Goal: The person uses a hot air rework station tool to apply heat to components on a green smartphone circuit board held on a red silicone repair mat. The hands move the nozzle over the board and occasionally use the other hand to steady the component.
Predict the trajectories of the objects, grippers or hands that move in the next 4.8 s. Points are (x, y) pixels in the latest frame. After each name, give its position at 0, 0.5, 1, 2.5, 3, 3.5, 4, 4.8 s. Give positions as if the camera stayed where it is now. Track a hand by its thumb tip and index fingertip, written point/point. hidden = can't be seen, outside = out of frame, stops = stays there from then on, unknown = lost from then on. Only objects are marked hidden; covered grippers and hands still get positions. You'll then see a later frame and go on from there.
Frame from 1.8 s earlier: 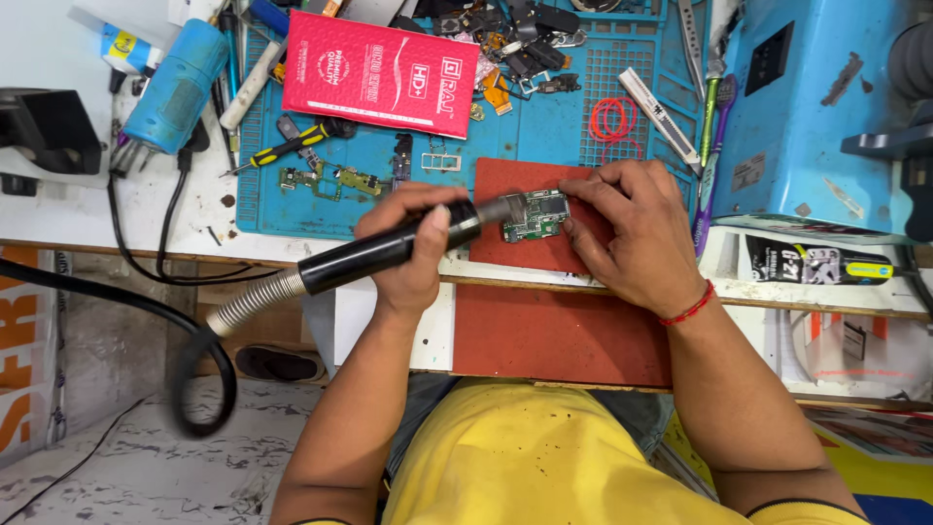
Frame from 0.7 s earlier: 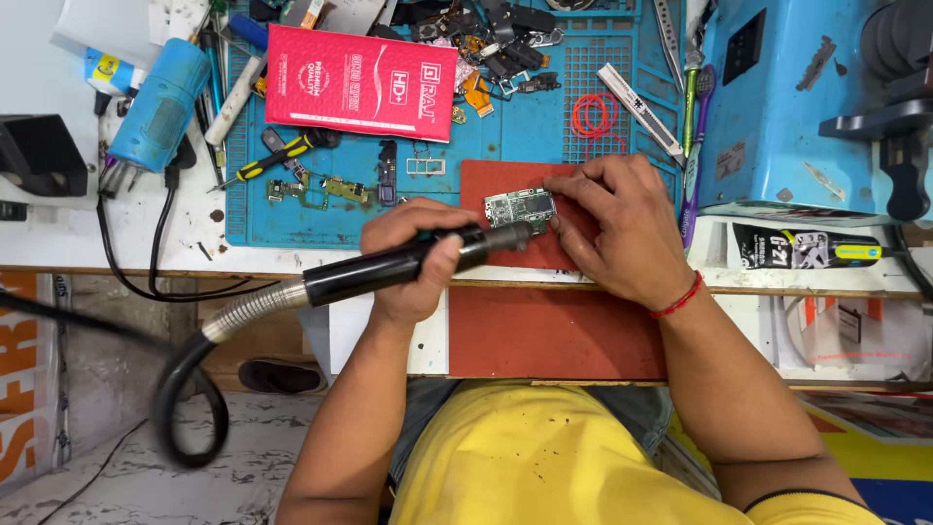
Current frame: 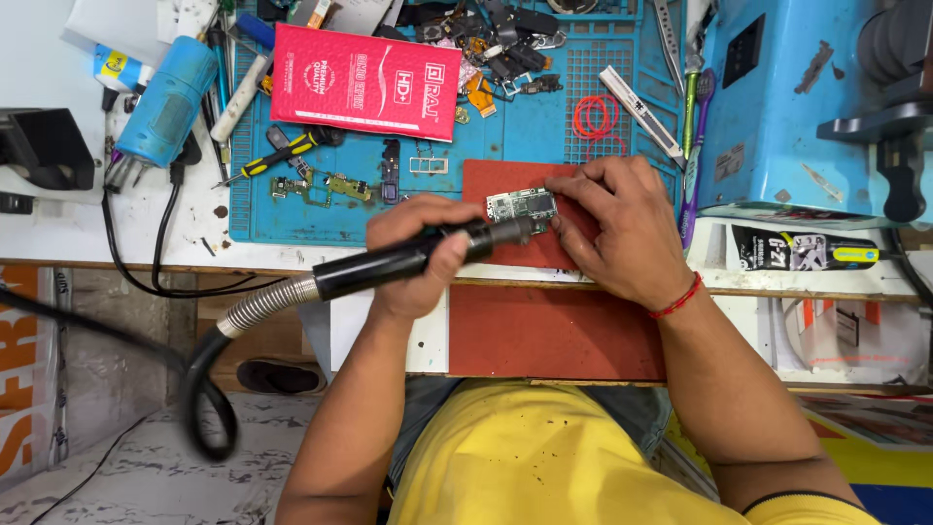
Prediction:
black hot air gun with hose: (383, 265) (377, 263) (379, 262) (374, 252) (366, 253) (370, 250) (364, 250) (375, 254)
left hand: (464, 240)/(464, 217) (454, 232)/(456, 211) (454, 229)/(459, 211) (452, 218)/(457, 201) (445, 211)/(449, 197) (443, 202)/(446, 187) (437, 201)/(441, 183) (456, 218)/(458, 198)

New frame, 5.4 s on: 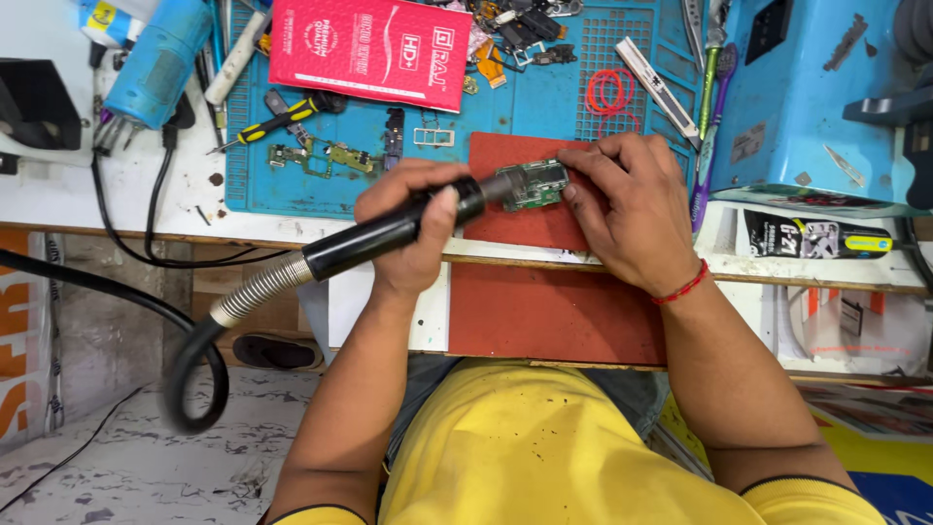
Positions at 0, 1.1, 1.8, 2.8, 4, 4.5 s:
left hand: (452, 192)/(454, 176) (453, 196)/(456, 181) (449, 187)/(452, 171) (469, 215)/(472, 195) (454, 196)/(458, 181) (448, 194)/(451, 175)
right hand: (568, 190)/(564, 156) (573, 192)/(563, 153) (572, 198)/(569, 151) (566, 212)/(557, 169) (567, 205)/(561, 164) (567, 203)/(561, 162)

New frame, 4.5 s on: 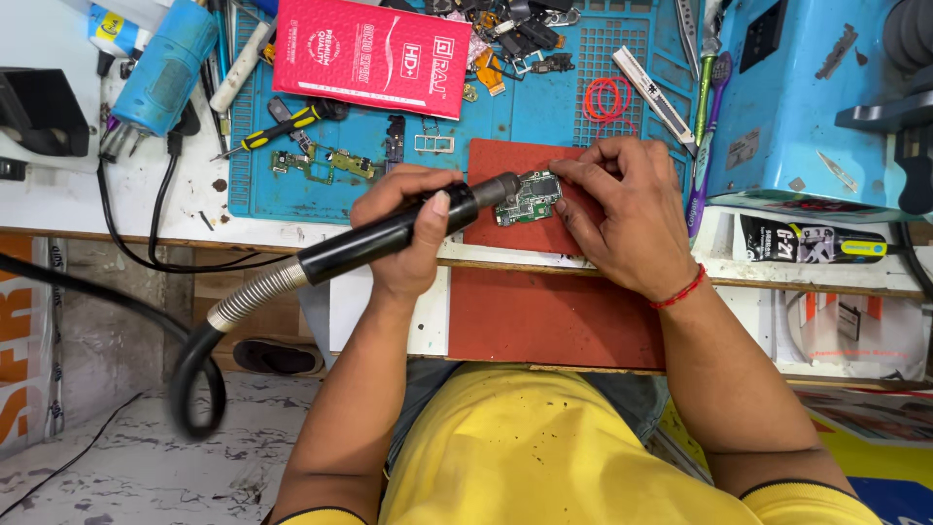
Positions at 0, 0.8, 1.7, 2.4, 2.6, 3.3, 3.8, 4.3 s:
left hand: (444, 198)/(448, 179) (463, 223)/(466, 203) (463, 218)/(466, 198) (460, 213)/(464, 197) (448, 202)/(450, 185) (458, 211)/(463, 194) (457, 205)/(462, 184) (464, 207)/(468, 185)
right hand: (563, 206)/(556, 166) (562, 205)/(554, 166) (563, 204)/(557, 164) (562, 212)/(555, 169) (560, 213)/(555, 173) (563, 214)/(556, 172) (561, 331)/(569, 293) (545, 342)/(568, 313)

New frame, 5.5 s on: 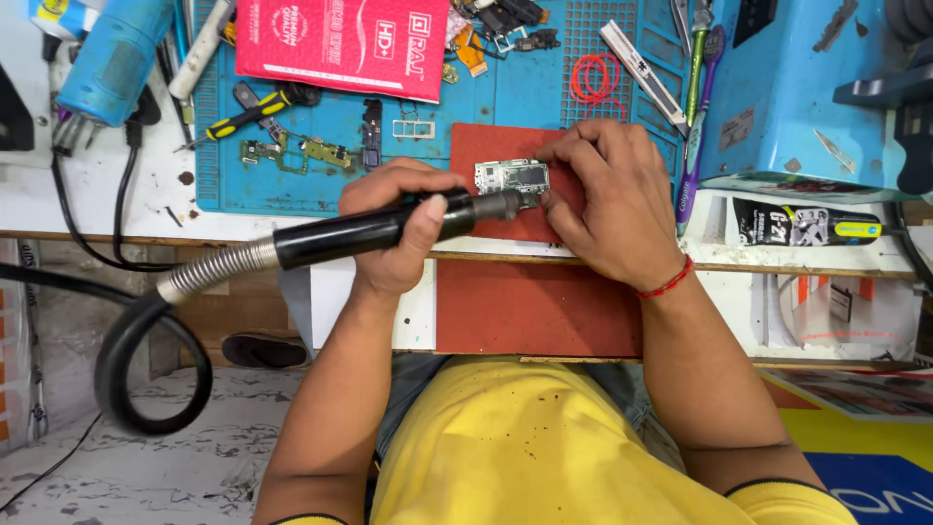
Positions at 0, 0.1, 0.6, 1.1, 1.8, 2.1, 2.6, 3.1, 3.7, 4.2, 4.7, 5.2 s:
black hot air gun with hose: (354, 233) (345, 230) (342, 232) (343, 237) (351, 224) (339, 230) (335, 239) (339, 234) (358, 233) stops
left hand: (441, 203)/(446, 185) (424, 184)/(431, 167) (420, 184)/(427, 167) (415, 182)/(422, 164) (438, 187)/(442, 167) (427, 188)/(432, 168) (410, 185)/(416, 165) (411, 182)/(419, 165) (441, 200)/(446, 184) (448, 203)/(450, 182) (447, 209)/(451, 188) (446, 201)/(451, 183)
right hand: (552, 199)/(546, 156) (550, 199)/(546, 157) (551, 198)/(548, 153) (553, 199)/(550, 154) (554, 371)/(542, 321) (549, 373)/(540, 321) (566, 201)/(561, 136) (553, 197)/(546, 151) stops

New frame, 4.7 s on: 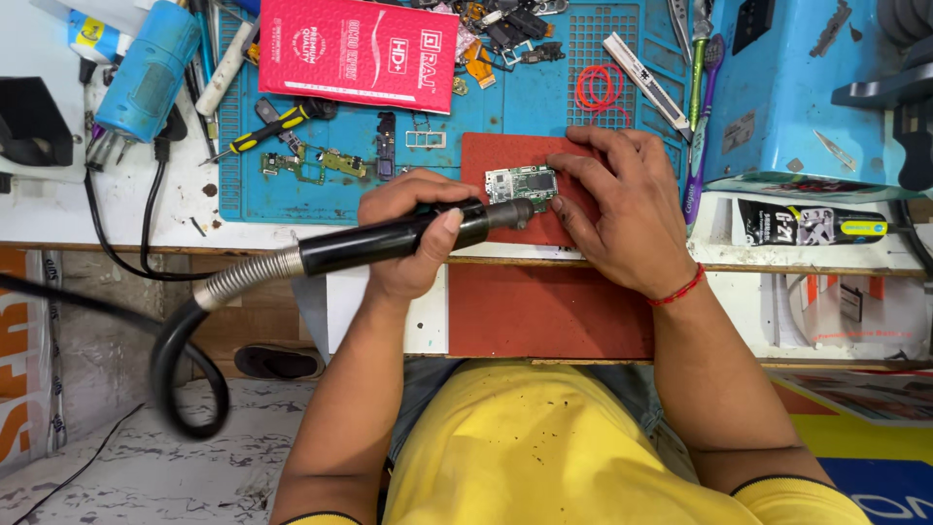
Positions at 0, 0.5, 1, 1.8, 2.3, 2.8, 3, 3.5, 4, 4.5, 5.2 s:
left hand: (456, 218)/(459, 198) (455, 210)/(459, 193) (452, 203)/(456, 189) (432, 195)/(438, 179) (434, 200)/(438, 185) (430, 193)/(436, 181) (429, 196)/(436, 185) stops

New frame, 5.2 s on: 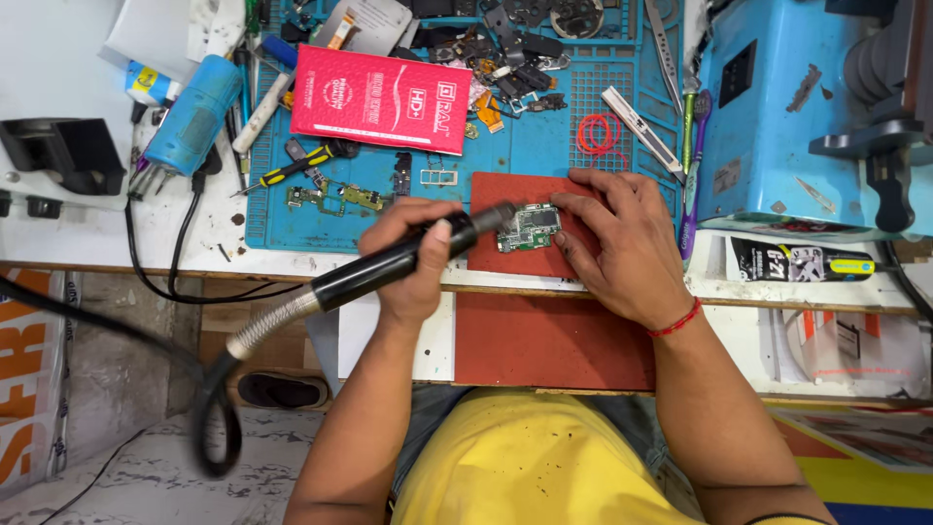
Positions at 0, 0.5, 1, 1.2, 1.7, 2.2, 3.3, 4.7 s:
left hand: (445, 226)/(448, 212) (442, 227)/(447, 213) (448, 230)/(453, 218) (439, 225)/(445, 209) (450, 229)/(455, 213) (461, 247)/(468, 229) (433, 219)/(442, 204) (452, 229)/(456, 220)

